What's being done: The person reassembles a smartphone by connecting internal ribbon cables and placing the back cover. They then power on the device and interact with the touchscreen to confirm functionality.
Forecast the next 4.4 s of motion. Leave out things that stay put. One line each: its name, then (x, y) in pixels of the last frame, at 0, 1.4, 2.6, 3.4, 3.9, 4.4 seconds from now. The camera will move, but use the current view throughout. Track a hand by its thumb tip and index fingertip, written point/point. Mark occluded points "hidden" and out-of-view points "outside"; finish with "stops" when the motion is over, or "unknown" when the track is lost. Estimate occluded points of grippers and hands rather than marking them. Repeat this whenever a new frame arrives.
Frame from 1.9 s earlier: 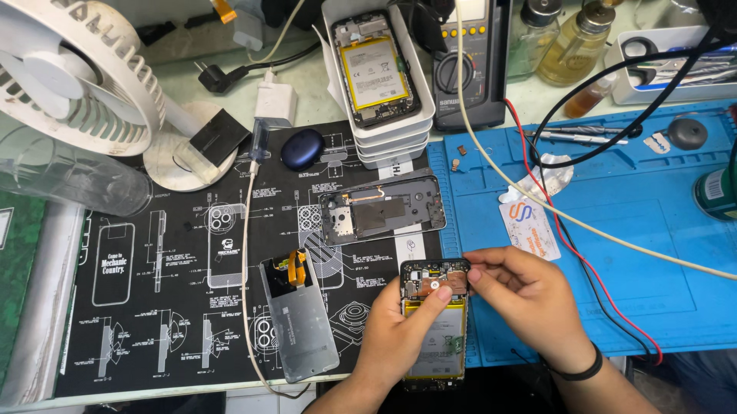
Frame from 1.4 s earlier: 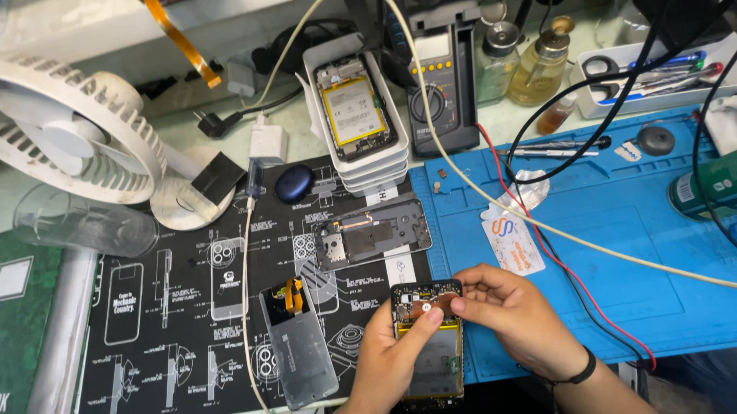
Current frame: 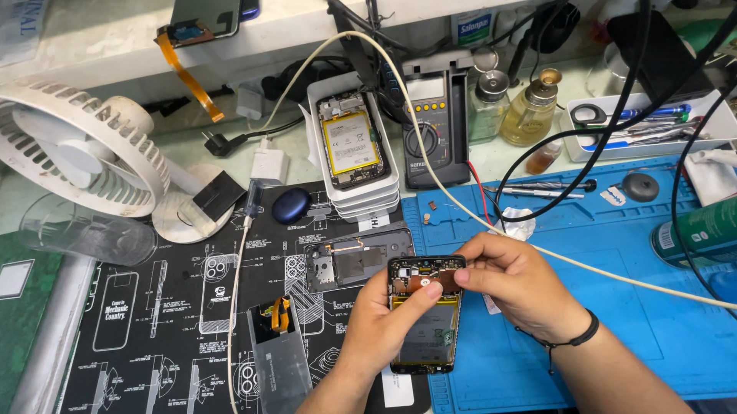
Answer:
left hand: (433, 291)/(435, 277) (433, 297)/(433, 286) (430, 286)/(434, 276) (408, 270)/(423, 262) (411, 276)/(422, 269) (411, 275)/(424, 269)
right hand: (463, 274)/(458, 268) (458, 280)/(456, 276) (454, 273)/(450, 270) (440, 261)/(444, 246) (443, 266)/(446, 251) (451, 266)/(453, 245)

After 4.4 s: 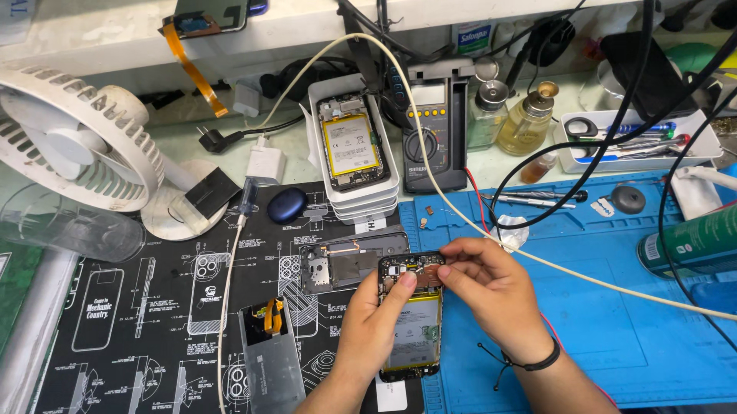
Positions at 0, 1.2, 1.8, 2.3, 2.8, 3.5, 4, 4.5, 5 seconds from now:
black smartphone with open back: (411, 315) (414, 323) (418, 325) (416, 328) (417, 321) (415, 312) (402, 300) (409, 313) (410, 313)
left hand: (407, 279)/(420, 274) (417, 284)/(424, 286) (420, 285)/(426, 286) (417, 285)/(426, 284) (416, 287)/(423, 282) (401, 282)/(411, 273) (385, 273)/(397, 258) (400, 283)/(413, 272) (401, 285)/(414, 272)
right hand: (446, 271)/(448, 250) (455, 280)/(448, 259) (458, 275)/(453, 259) (458, 274)/(448, 258) (451, 286)/(441, 263) (443, 293)/(436, 255) (406, 318)/(407, 260) (415, 302)/(403, 270) (414, 303)/(414, 270)

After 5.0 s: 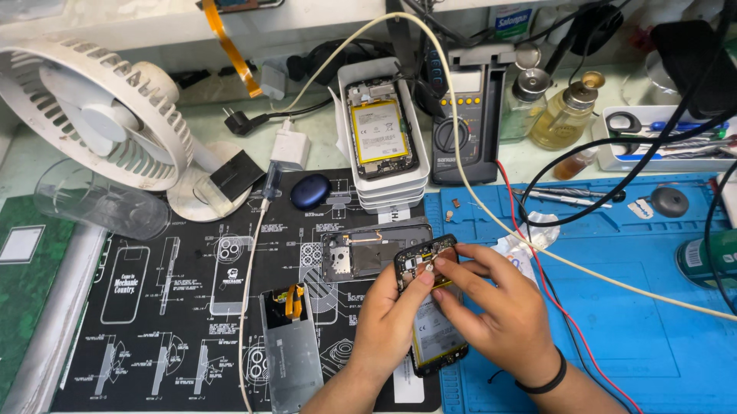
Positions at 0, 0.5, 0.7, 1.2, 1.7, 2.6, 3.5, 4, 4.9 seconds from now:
black smartphone with open back: (433, 305) (429, 301) (424, 299) (424, 303) (430, 308) (421, 288) (434, 295) (432, 301) (427, 289)
left hand: (425, 277)/(438, 264) (420, 277)/(429, 266) (414, 274)/(424, 260) (423, 279)/(428, 273) (433, 289)/(433, 289) (404, 263)/(413, 256) (401, 267)/(411, 250) (403, 262)/(413, 250) (405, 261)/(407, 249)
right hand: (438, 295)/(440, 263) (433, 291)/(432, 261) (434, 289)/(437, 255) (467, 272)/(463, 247) (471, 279)/(468, 266) (412, 336)/(428, 253) (469, 320)/(429, 291) (468, 307)/(462, 290) (469, 310)/(462, 276)

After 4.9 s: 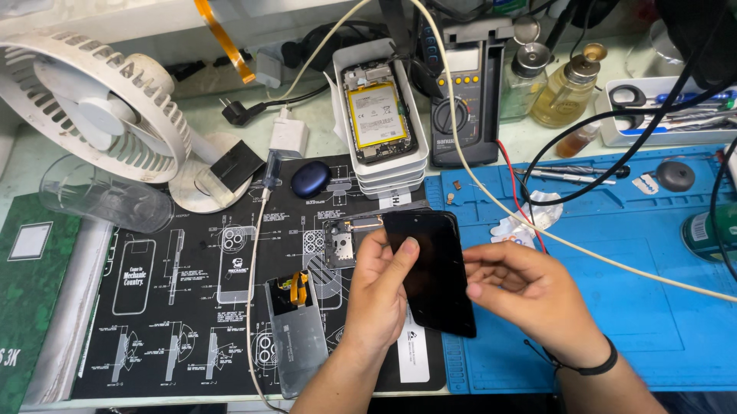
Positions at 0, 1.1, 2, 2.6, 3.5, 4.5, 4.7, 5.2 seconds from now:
black smartphone with open back: (431, 271) (438, 265) (444, 279) (443, 278) (448, 266) (438, 282) (438, 282) (445, 267)
left hand: (408, 245)/(409, 232) (437, 252)/(431, 221) (441, 259)/(441, 223) (441, 258)/(439, 225) (418, 254)/(432, 220) (444, 268)/(439, 236) (445, 268)/(439, 237) (412, 255)/(437, 226)
right hand: (473, 290)/(465, 258) (466, 277)/(461, 234) (478, 281)/(472, 246) (479, 280)/(472, 246) (488, 265)/(480, 230) (478, 284)/(471, 249) (478, 284)/(470, 251) (474, 269)/(470, 226)

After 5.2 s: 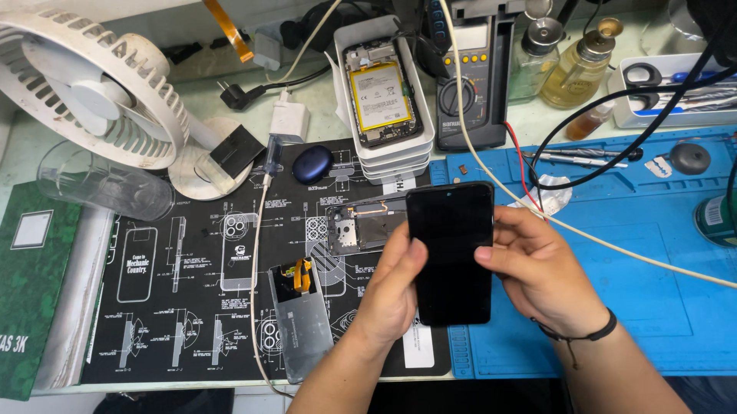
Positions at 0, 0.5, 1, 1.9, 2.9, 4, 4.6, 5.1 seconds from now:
left hand: (418, 241)/(443, 211) (397, 228)/(473, 228) (395, 229)/(481, 238) (393, 228)/(475, 231) (464, 256)/(443, 202) (485, 297)/(451, 196) (485, 299)/(454, 197) (489, 290)/(449, 195)
right hand: (481, 255)/(476, 211) (483, 256)/(487, 206) (500, 243)/(484, 214) (479, 259)/(483, 201) (481, 246)/(479, 201) (495, 265)/(486, 228) (495, 266)/(489, 230) (494, 262)/(487, 216)

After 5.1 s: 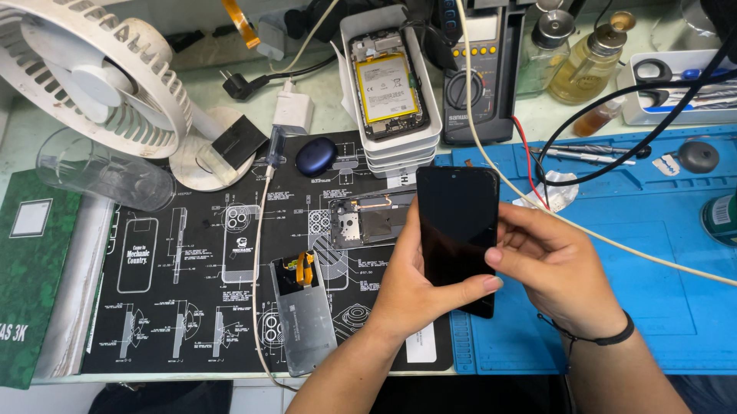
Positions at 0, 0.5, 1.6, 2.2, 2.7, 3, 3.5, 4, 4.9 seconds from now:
left hand: (495, 286)/(455, 189) (411, 228)/(476, 220) (406, 224)/(469, 215) (397, 219)/(469, 216) (395, 220)/(471, 220) (402, 217)/(469, 216) (416, 226)/(476, 221) (422, 227)/(476, 219) (400, 215)/(466, 207)
right hand: (498, 257)/(492, 212) (499, 251)/(486, 202) (468, 308)/(478, 252) (472, 316)/(489, 267) (478, 304)/(494, 259) (467, 302)/(486, 251) (468, 278)/(500, 224) (457, 276)/(487, 213) (461, 322)/(475, 266)

